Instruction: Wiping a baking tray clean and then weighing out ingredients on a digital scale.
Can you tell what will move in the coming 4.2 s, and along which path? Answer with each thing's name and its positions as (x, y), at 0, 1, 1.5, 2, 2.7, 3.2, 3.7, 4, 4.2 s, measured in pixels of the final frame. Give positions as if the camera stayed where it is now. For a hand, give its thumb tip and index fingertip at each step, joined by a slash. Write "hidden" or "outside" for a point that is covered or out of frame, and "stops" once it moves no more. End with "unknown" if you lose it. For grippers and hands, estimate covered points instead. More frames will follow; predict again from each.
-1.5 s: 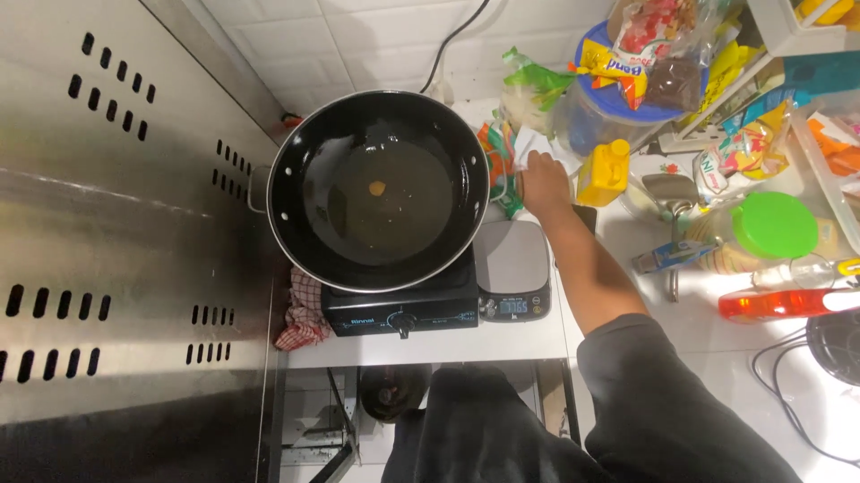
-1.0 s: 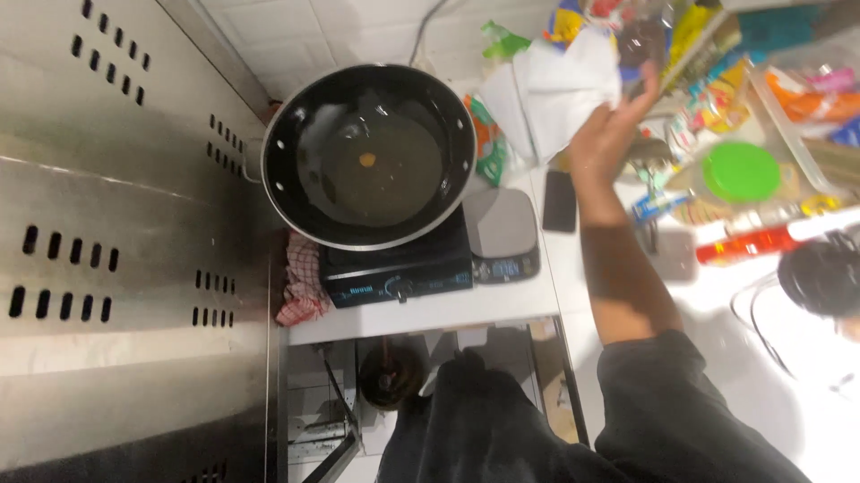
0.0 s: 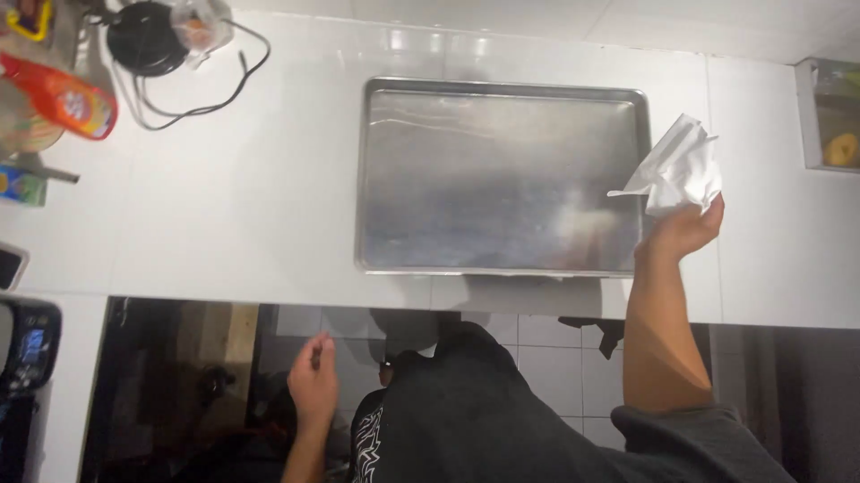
metal baking tray: (503, 178) (507, 176) (497, 156) (496, 162) (491, 171) (485, 173) (484, 159) stops
white paper tissue: (679, 168) (462, 118) (447, 161) (389, 159) (491, 177) (620, 133) (497, 128) (426, 217) (628, 214)
left hand: (325, 348)/(326, 340) (362, 182)/(352, 177) (354, 162)/(348, 143) (357, 169)/(351, 155) (357, 185)/(350, 174) (355, 183)/(350, 173) stops
right hand: (696, 200)/(703, 187) (410, 118)/(441, 100) (426, 199)/(428, 165) (373, 224)/(370, 189) (470, 223)/(476, 177) (581, 165)/(614, 138) (440, 180)/(478, 136) (423, 273)/(424, 227) (596, 240)/(612, 225)

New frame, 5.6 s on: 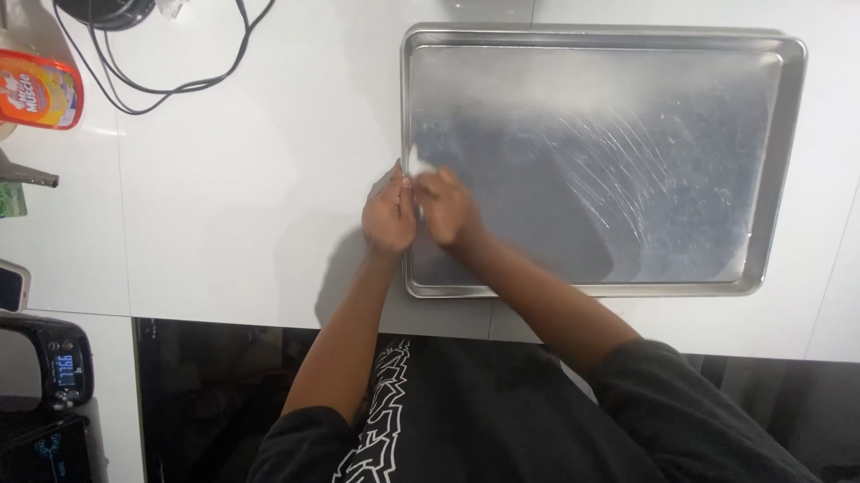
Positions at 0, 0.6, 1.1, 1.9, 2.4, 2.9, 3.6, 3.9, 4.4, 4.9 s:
metal baking tray: (598, 164) (591, 174) (583, 176) (576, 174) (571, 178) (581, 172) (576, 167) (574, 170) (556, 167) (567, 168)
white paper tissue: (419, 169) (441, 228) (562, 214) (728, 192) (722, 159) (431, 160) (642, 56) (779, 88) (652, 278) (439, 284)
left hand: (404, 183)/(402, 168) (406, 186)/(400, 169) (405, 187)/(399, 172) (404, 186)/(393, 174) (406, 190)/(393, 177) (406, 187)/(395, 171) (401, 189)/(392, 175) (400, 190)/(398, 192) (395, 187)/(395, 185) (407, 184)/(400, 172)
right hand: (421, 193)/(418, 198) (460, 243)/(454, 237) (618, 222)/(619, 207) (654, 188)/(711, 173) (674, 173)/(709, 150) (425, 226)/(428, 153) (597, 119)/(621, 58) (712, 124)/(758, 86) (597, 310)/(629, 272) (413, 352)/(422, 295)

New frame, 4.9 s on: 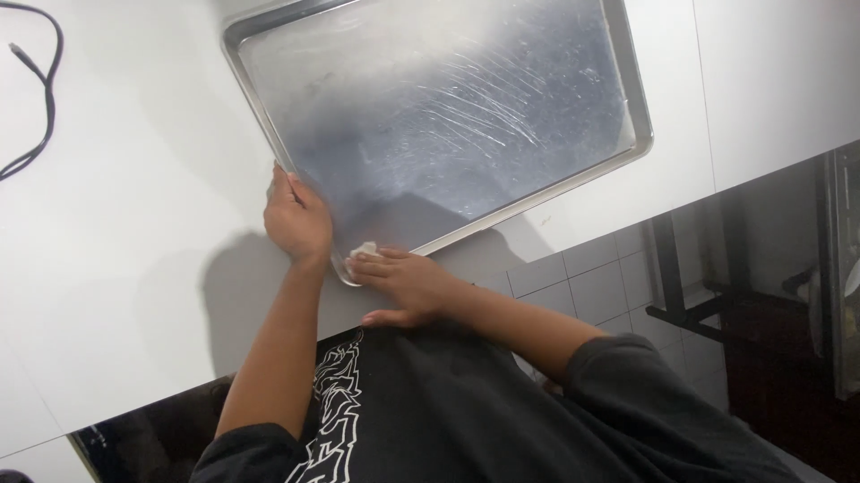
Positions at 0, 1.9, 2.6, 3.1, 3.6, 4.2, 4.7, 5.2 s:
metal baking tray: (441, 101) (429, 87) stops
white paper tissue: (363, 256) (691, 242) hidden hidden hidden hidden hidden hidden
right hand: (363, 331)/(355, 275) (693, 236)/(687, 236) (578, 242)/(594, 206) (296, 314)/(283, 313) outside outside outside outside

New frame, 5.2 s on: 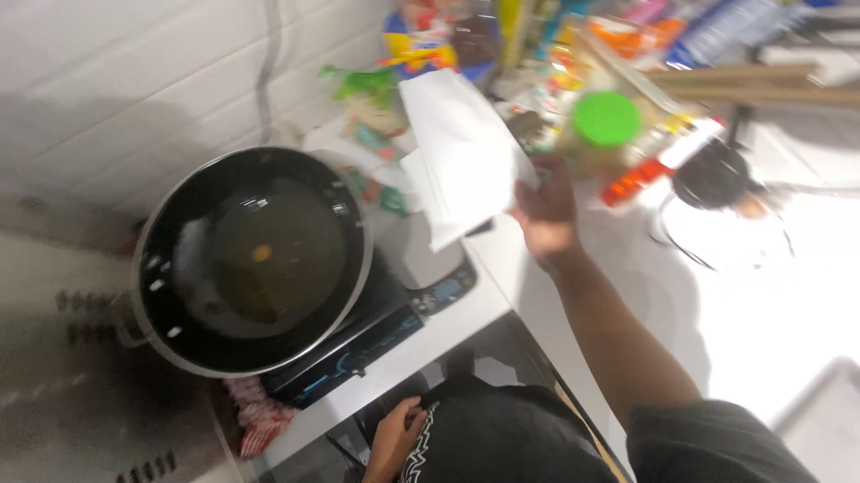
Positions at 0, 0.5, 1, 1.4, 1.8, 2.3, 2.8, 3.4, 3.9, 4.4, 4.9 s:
metal baking tray: (826, 429) (826, 429) (826, 429) outside outside outside outside outside outside outside outside
white paper tissue: (460, 154) outside outside outside outside (859, 412) outside outside outside outside outside
left hand: (425, 411)/(420, 401) (560, 420)/(558, 405) outside/(727, 475) (742, 475)/(742, 457) (732, 465)/(729, 444) (728, 470)/(729, 447) (721, 463)/(712, 441) (715, 462)/(703, 438) (718, 458)/(709, 433) (723, 447)/(722, 432) (725, 442)/(716, 426)
right hand: (517, 192)/(528, 165) outside outside outside outside (773, 412)/(842, 395) outside outside outside outside outside

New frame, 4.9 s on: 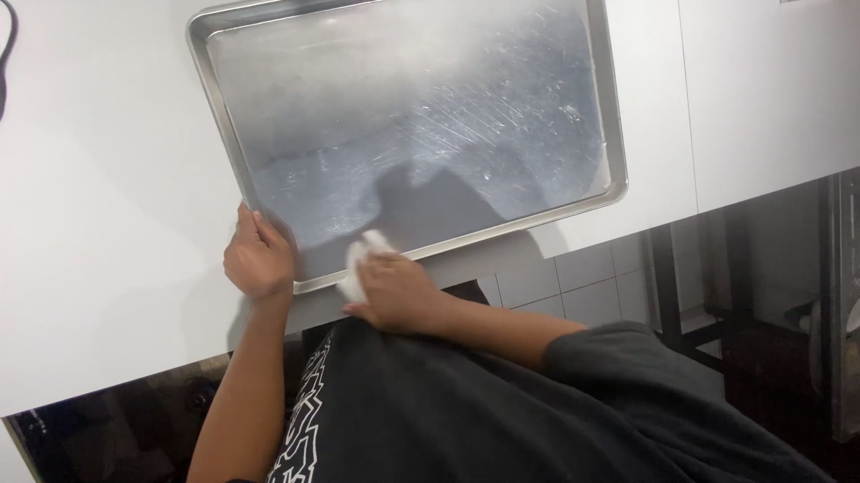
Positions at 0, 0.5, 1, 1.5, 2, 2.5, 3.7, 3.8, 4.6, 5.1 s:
metal baking tray: (414, 123) (409, 122) (419, 122) (416, 121) (439, 126) (437, 123) (432, 137) (428, 136) (418, 121) (416, 157)
white paper tissue: (364, 263) (598, 182) outside (575, 126) (586, 14) (318, 23) (310, 184) (388, 129) (351, 77) (412, 277)
left hand: (254, 215)/(247, 205) (251, 216)/(241, 209) (257, 218)/(240, 206) (253, 221)/(237, 207) (287, 231)/(264, 207) (289, 230)/(266, 204) (275, 235)/(254, 217) (274, 238)/(253, 220) (260, 234)/(239, 216) (152, 320)/(148, 295)
right hand: (346, 304)/(367, 265) (611, 193)/(603, 183) (582, 13)/outside (574, 134)/(585, 109) outside/(580, 19) (262, 34)/(315, 22) (336, 248)/(307, 187) (376, 165)/(367, 110) (349, 126)/(350, 90) (383, 286)/(401, 270)

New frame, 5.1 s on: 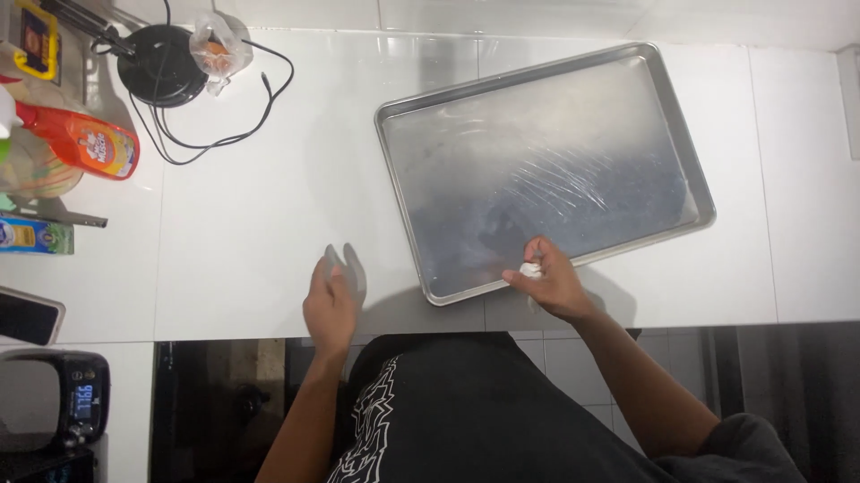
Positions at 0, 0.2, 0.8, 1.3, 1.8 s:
metal baking tray: (544, 172) (544, 172) (558, 175) (584, 181) (744, 133)
white paper tissue: (531, 271) (513, 338) (619, 382) (779, 328) (844, 309)
left hand: (336, 273)/(328, 261) (318, 327)/(311, 307) (437, 278)/(429, 270) (523, 264)/(524, 260) (815, 302)/(808, 274)
right hand: (506, 276)/(520, 266) (498, 334)/(504, 307) (629, 372)/(619, 361) (786, 317)/(773, 306) (852, 290)/(823, 273)

